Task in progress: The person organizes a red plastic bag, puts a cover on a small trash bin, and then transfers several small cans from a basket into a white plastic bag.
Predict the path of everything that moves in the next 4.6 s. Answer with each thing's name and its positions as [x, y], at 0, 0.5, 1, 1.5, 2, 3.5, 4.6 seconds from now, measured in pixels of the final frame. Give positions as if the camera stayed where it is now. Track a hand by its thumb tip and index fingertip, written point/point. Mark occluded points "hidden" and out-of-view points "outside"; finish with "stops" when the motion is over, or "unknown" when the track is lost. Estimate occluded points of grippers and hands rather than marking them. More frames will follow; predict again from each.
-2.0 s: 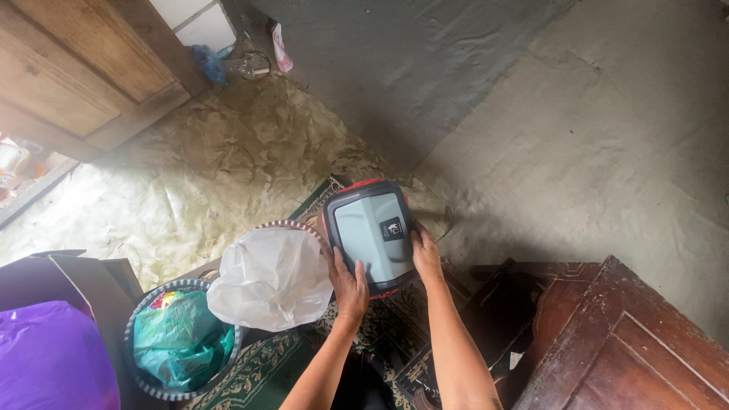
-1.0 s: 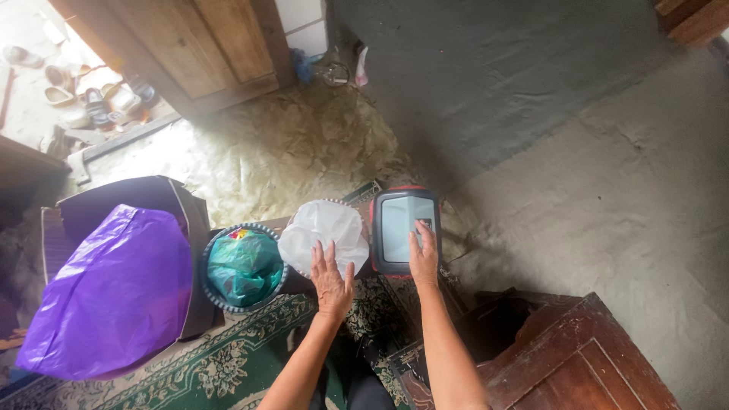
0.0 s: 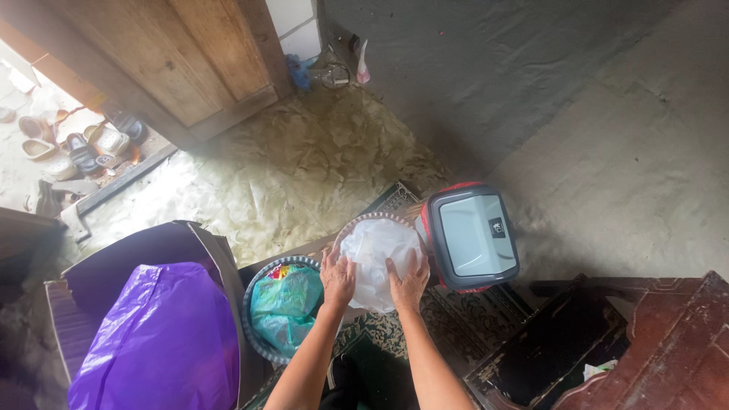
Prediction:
pink plastic basket: [379, 257] [382, 255] [378, 254] [379, 261] [393, 297] outside outside
white plastic bag: [378, 263] [380, 259] [377, 255] [378, 265] [392, 309] outside outside
left hand: [353, 261]/[349, 256] [370, 249]/[337, 234] [363, 239]/[330, 230] [358, 246]/[323, 235] [362, 272]/[325, 252] outside outside
right hand: [385, 262]/[414, 250] [394, 265]/[428, 257] [393, 267]/[430, 252] [394, 270]/[434, 256] [406, 302]/[457, 291] outside outside

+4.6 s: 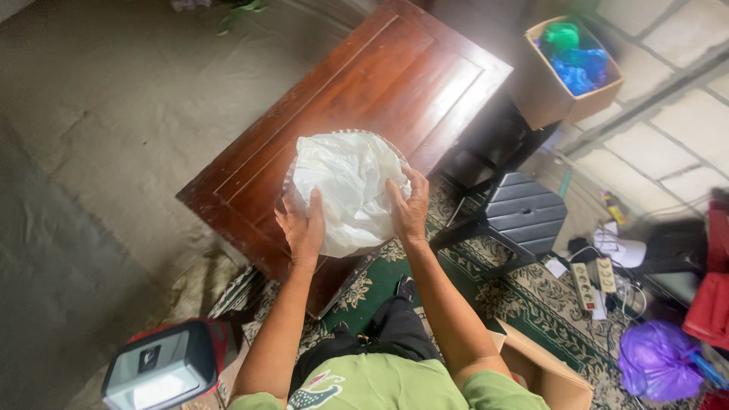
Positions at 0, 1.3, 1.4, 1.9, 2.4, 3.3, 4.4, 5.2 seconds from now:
pink plastic basket: [349, 189] [498, 137] [494, 133] [467, 89] [455, 5] outside outside outside
white plastic bag: [347, 191] [430, 162] [429, 158] [423, 129] [418, 77] [415, 54] [409, 54] [401, 65]
left hand: [319, 193]/[288, 181] [405, 157]/[372, 145] [404, 153]/[371, 142] [397, 124]/[370, 111] [391, 82]/[364, 72] [379, 60]/[374, 66] [396, 47]/[371, 52] [388, 53]/[366, 51]
right hand: [389, 182]/[400, 168] [468, 162]/[480, 152] [470, 158]/[480, 148] [464, 129]/[476, 119] [458, 68]/[468, 58] [453, 31]/[462, 19] [451, 44]/[450, 51] [442, 35]/[437, 37]

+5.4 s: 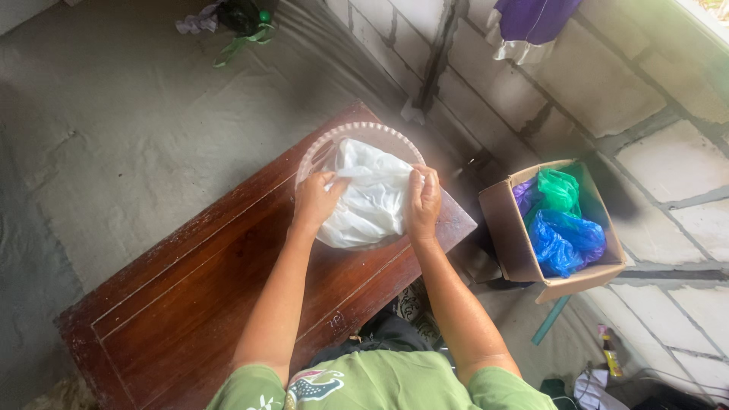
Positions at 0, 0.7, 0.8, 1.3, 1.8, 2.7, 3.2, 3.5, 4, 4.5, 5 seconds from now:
white plastic bag: [364, 195] [370, 193] [370, 193] [367, 202] [365, 209] [358, 223] [350, 222] [354, 219] stops
left hand: [349, 181]/[343, 180] [350, 200]/[344, 192] [351, 216]/[346, 190] [362, 192]/[340, 180] [330, 174]/[332, 182] [343, 199]/[337, 188] [326, 197]/[316, 200] [336, 194]/[320, 194] [337, 192]/[327, 177] [332, 196]/[323, 190] [339, 213]/[315, 184]
right hand: [416, 172]/[411, 168] [405, 181]/[418, 175] [400, 185]/[421, 166] [394, 182]/[407, 180] [424, 183]/[414, 185] [399, 188]/[403, 188] [388, 185]/[390, 187] [382, 188]/[391, 177] [385, 179]/[395, 175] [389, 190]/[390, 190] [390, 192]/[408, 180]

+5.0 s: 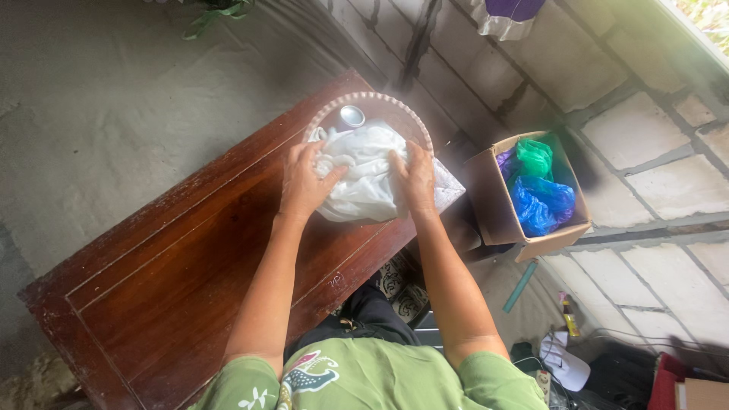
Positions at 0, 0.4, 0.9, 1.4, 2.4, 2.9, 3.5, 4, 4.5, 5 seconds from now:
white plastic bag: [361, 173] [367, 164] [364, 166] [372, 163] [386, 152] [382, 163] [380, 160] [376, 162] [365, 178] [367, 181]
left hand: [346, 170]/[323, 142] [342, 159]/[329, 151] [347, 163]/[329, 162] [351, 154]/[334, 145] [367, 175]/[353, 148] [341, 150]/[336, 155] [348, 150]/[323, 137] [340, 143]/[326, 142] [333, 170]/[316, 136] [333, 159]/[314, 133]
right hand: [393, 154]/[409, 143] [423, 149]/[415, 152] [391, 162]/[402, 156] [426, 155]/[424, 158] [437, 128]/[435, 130] [434, 138]/[428, 148] [414, 135]/[441, 118] [404, 134]/[432, 118] [399, 162]/[427, 131] [416, 153]/[435, 133]

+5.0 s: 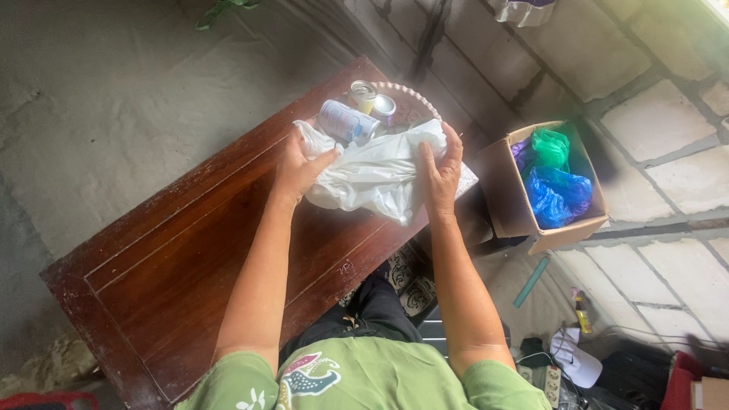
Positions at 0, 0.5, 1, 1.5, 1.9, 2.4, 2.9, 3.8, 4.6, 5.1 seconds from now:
white plastic bag: [370, 173] [363, 178] [362, 185] [363, 196] [368, 187] [366, 189] [363, 193] stops
small white milk can: [347, 122] [338, 134] [331, 145] [329, 161] [347, 139] [342, 141] [342, 148] [345, 142] [334, 149] [330, 158]
left hand: [336, 150]/[316, 122] [317, 140]/[302, 133] [317, 155]/[286, 132] [316, 183]/[311, 153] [335, 167]/[323, 146] [335, 165]/[323, 141] [331, 173]/[320, 147] [336, 159]/[324, 140] [321, 175]/[314, 149] [323, 180]/[317, 156]
right hand: [422, 145]/[443, 124] [423, 142]/[433, 130] [439, 132]/[436, 127] [432, 145]/[438, 151] [429, 153]/[440, 138] [428, 143]/[425, 137] [397, 141]/[406, 128] [420, 142]/[420, 143] [430, 132]/[438, 125] [421, 145]/[423, 135]

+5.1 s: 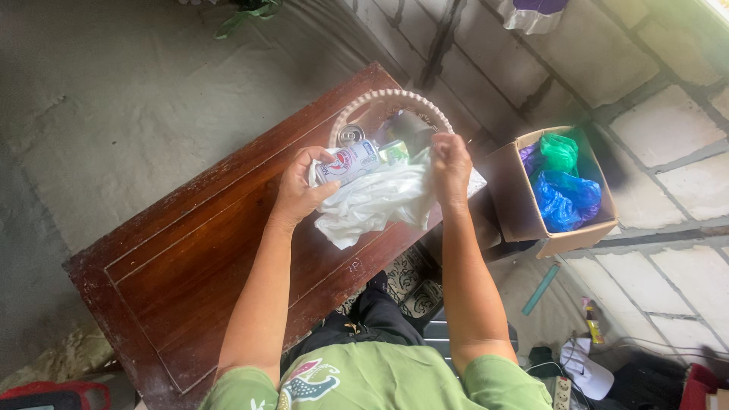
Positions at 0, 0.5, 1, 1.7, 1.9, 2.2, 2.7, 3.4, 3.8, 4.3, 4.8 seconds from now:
white plastic bag: [374, 197] [373, 199] [350, 196] [314, 210] [295, 221] [277, 243] [277, 244] [255, 226] [264, 228] [276, 223] [276, 231]
small white milk can: [346, 163] [332, 182] [297, 200] [256, 218] [234, 225] [223, 243] [231, 254] stops
left hand: [336, 184]/[331, 161] [321, 200]/[317, 179] [296, 215]/[289, 196] [266, 226]/[257, 209] [250, 234]/[238, 218] [241, 250]/[228, 238] [238, 265]/[232, 256] [210, 276]/[176, 247] [221, 260]/[190, 247] [268, 250]/[251, 246] [218, 263]/[203, 253]
right hand: [433, 150]/[436, 140] [452, 147]/[466, 132] [420, 160]/[430, 136] [371, 161]/[374, 137] [350, 167]/[351, 142] [316, 184]/[314, 163] [311, 213]/[317, 172] [308, 163]/[313, 147] [319, 199]/[301, 179] [317, 216]/[314, 179] [318, 213]/[323, 173]

